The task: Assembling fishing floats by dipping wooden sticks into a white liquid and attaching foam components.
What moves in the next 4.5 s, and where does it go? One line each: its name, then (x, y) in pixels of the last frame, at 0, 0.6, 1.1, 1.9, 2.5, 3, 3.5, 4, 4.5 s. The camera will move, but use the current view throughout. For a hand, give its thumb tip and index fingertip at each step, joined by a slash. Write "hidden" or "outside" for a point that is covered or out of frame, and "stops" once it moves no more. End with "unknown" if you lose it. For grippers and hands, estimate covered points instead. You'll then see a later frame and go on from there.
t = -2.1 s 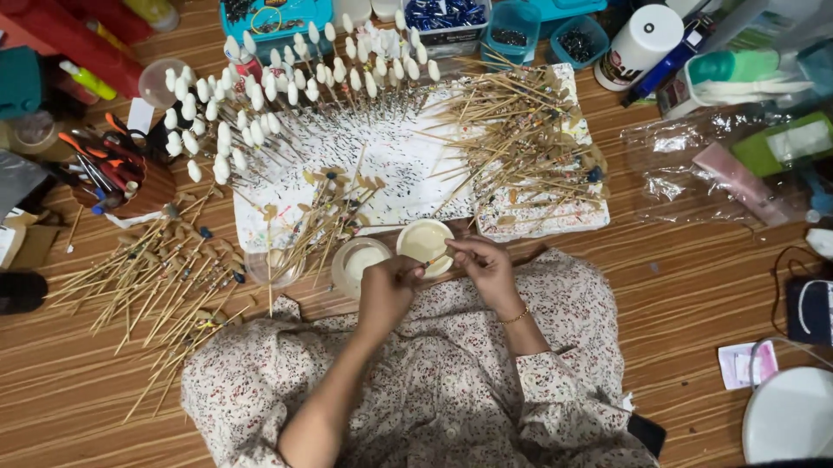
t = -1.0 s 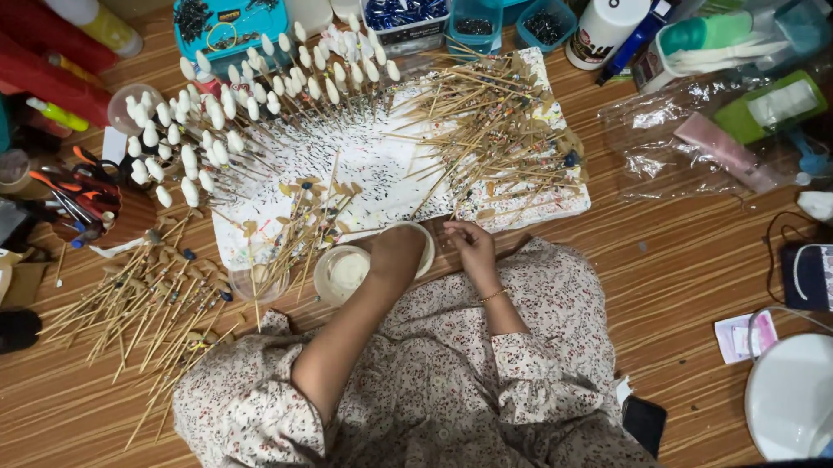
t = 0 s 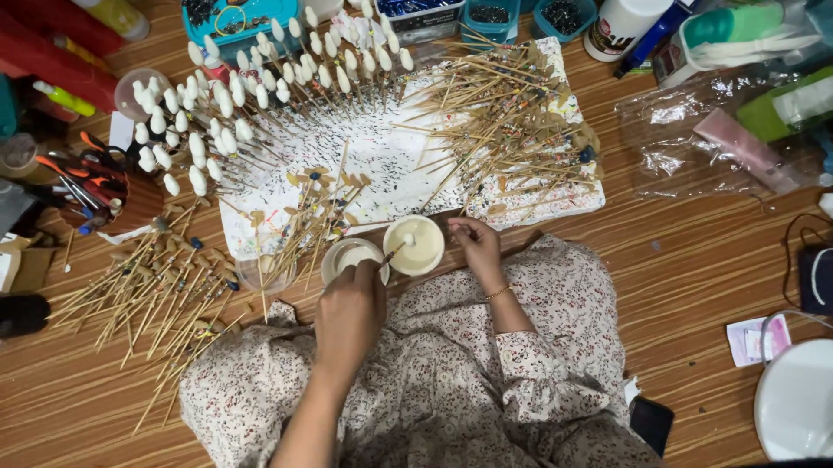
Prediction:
wooden float stick with oval head: (388, 257) (392, 265) (397, 268) (388, 274) (393, 268) (388, 262) (391, 273) (358, 296) hidden
left hand: (374, 279)/(373, 272) (379, 287)/(378, 283) (389, 282)/(384, 291) (370, 305)/(365, 302) (380, 285)/(382, 272) (370, 282)/(374, 273) (375, 298)/(373, 290) (320, 298)/(325, 297) (356, 248)/(364, 250)

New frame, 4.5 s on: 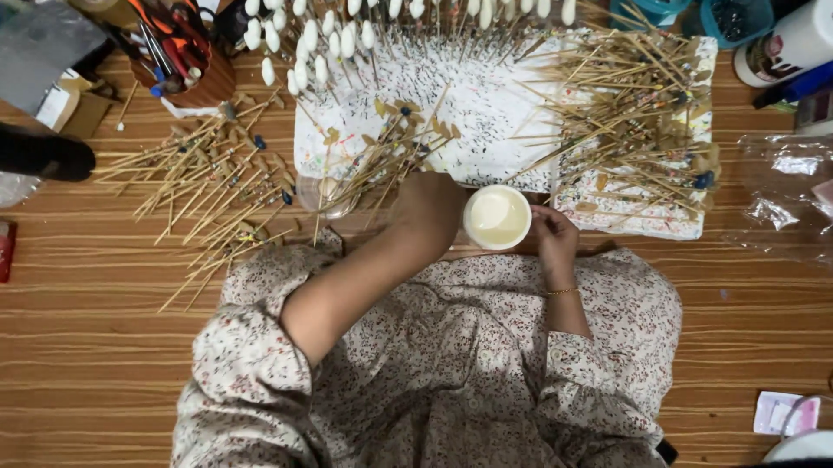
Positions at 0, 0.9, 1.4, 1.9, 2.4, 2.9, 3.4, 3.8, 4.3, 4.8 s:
wooden float stick with oval head: hidden hidden hidden (401, 229) (405, 228) (350, 188) (306, 141) (336, 113) (336, 93) (333, 81)
left hand: (437, 204)/(440, 208) (437, 209)/(438, 212) (426, 211)/(427, 218) (395, 238)/(389, 226) (403, 239)/(399, 228) (362, 209)/(364, 203) (332, 124)/(330, 118) (348, 111)/(347, 102) (346, 98)/(345, 91) (347, 95)/(344, 88)

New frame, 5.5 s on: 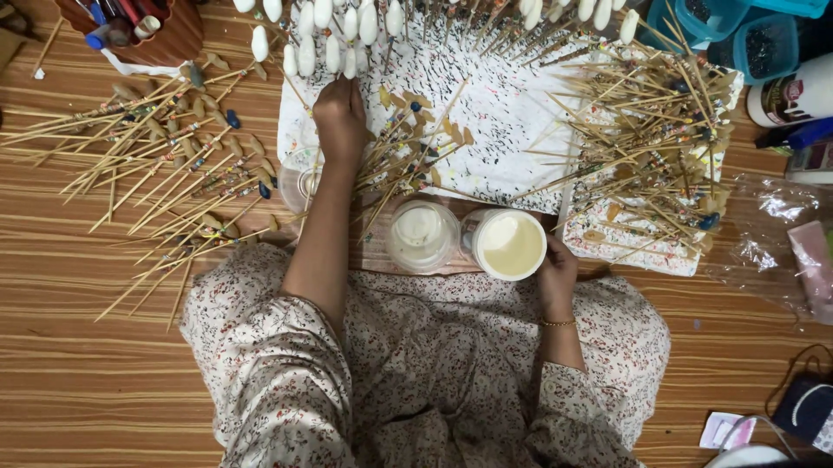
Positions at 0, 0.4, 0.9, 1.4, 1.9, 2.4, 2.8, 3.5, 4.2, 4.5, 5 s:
wooden float stick with oval head and yellow band: hidden hidden hidden hidden hidden (503, 239) (505, 256) (508, 270) (507, 267) (510, 269) (515, 277)
left hand: (356, 85)/(351, 71) (364, 98)/(360, 101) (388, 143)/(383, 135) (392, 151)/(388, 135) (401, 155)/(410, 137) (489, 243)/(499, 234) (485, 264)/(498, 254) (488, 277)/(505, 270) (491, 271)/(503, 266) (503, 278)/(509, 270) (514, 285)/(519, 279)
right hand: (534, 249)/(538, 235) (534, 244)/(535, 232) (531, 247)/(534, 236) (532, 249)/(536, 236) (530, 244)/(532, 234) (555, 254)/(556, 232) (541, 259)/(544, 241) (544, 281)/(542, 262) (542, 275)/(540, 259) (544, 270)/(541, 255) (541, 269)/(545, 254)

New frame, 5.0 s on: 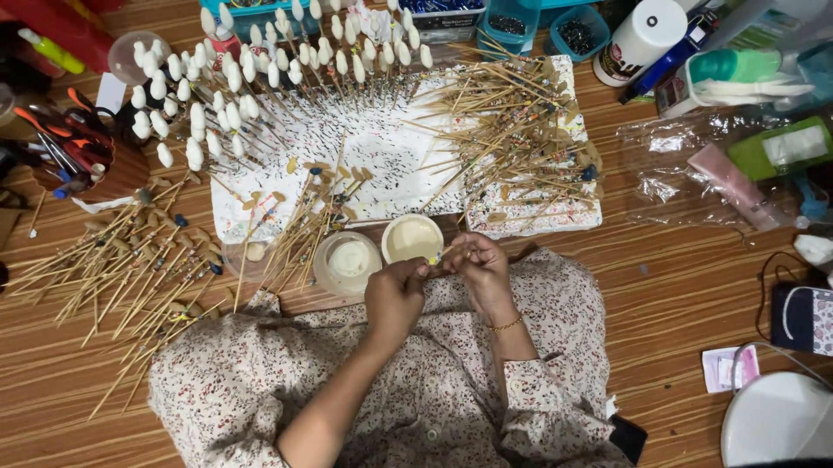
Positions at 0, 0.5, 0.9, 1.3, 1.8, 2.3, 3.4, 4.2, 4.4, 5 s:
wooden float stick with oval head and yellow band: (428, 264) (427, 263) (424, 266) (438, 269) (434, 273) (437, 273) (435, 267) (434, 280) (433, 263) (431, 269)
left hand: (422, 269)/(428, 264) (419, 275)/(424, 263) (419, 279)/(422, 272) (426, 277)/(434, 271) (434, 283)/(429, 272) (437, 275)/(437, 264) (433, 268)/(440, 256) (435, 270)/(436, 279) (429, 280)/(423, 265) (414, 291)/(421, 292)
right hand: (452, 251)/(452, 237) (459, 248)/(455, 238) (477, 239)/(462, 236) (471, 249)/(463, 256) (465, 246)/(466, 230) (465, 256)/(455, 236) (460, 253)/(458, 237) (455, 262)/(447, 246) (462, 252)/(456, 235) (457, 253)/(449, 234)

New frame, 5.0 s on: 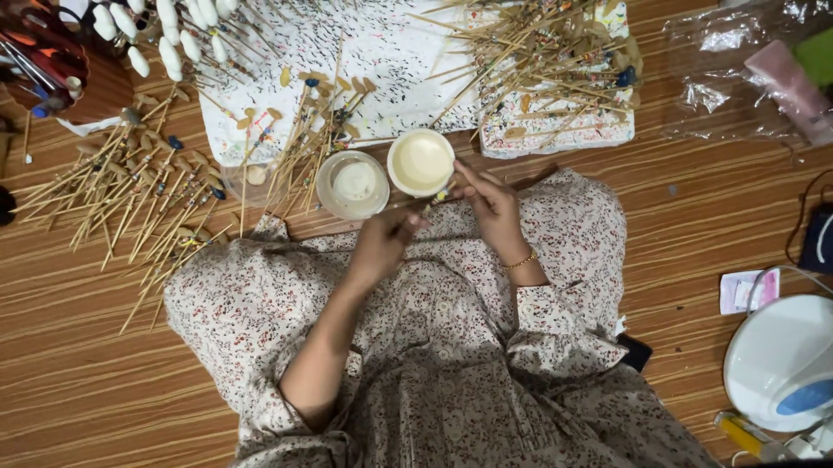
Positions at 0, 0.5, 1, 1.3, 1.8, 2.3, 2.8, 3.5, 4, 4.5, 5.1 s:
wooden float stick with oval head and yellow band: (433, 202) (405, 170) hidden hidden hidden hidden (399, 182) (400, 195) stops
left hand: (415, 226)/(423, 226) (385, 180)/(391, 184) (407, 152)/(420, 161) (415, 156)/(422, 168) (409, 156)/(419, 164) (408, 158)/(420, 164) (369, 210)/(375, 205) (384, 220)/(385, 215) (381, 221)/(383, 226) (382, 223)/(382, 228) (381, 220)/(380, 207)
right hand: (463, 182)/(454, 161) (486, 167)/(482, 149) (485, 169)/(479, 154) (482, 168)/(477, 156) (483, 170)/(476, 158) (482, 170)/(476, 157) (480, 171)/(474, 160) stops

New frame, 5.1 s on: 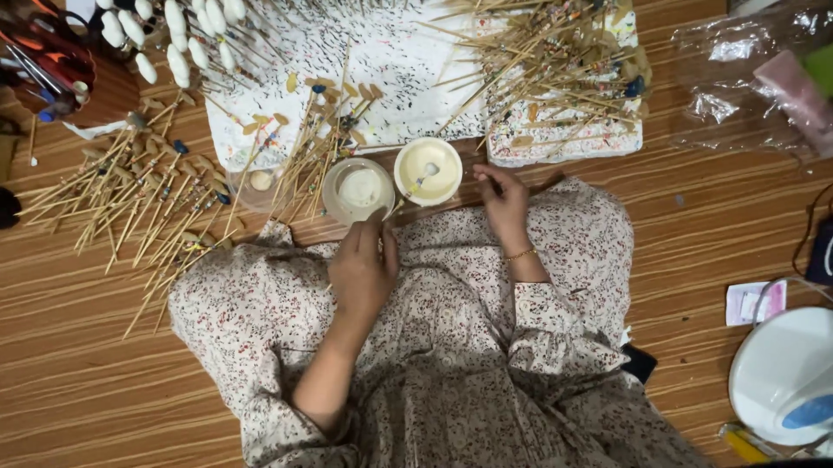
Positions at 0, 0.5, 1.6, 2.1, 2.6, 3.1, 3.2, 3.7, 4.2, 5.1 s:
wooden float stick with oval head and yellow band: (404, 198) (408, 206) (391, 267) (380, 262) hidden hidden hidden hidden hidden (337, 200)
left hand: (383, 224)/(382, 211) (380, 229)/(386, 220) (393, 266)/(393, 261) (342, 266)/(355, 268) (360, 182)/(361, 186) (366, 182)/(372, 184) (367, 181)/(373, 186) (362, 180)/(371, 185) (353, 181)/(361, 185) (330, 229)/(324, 213)

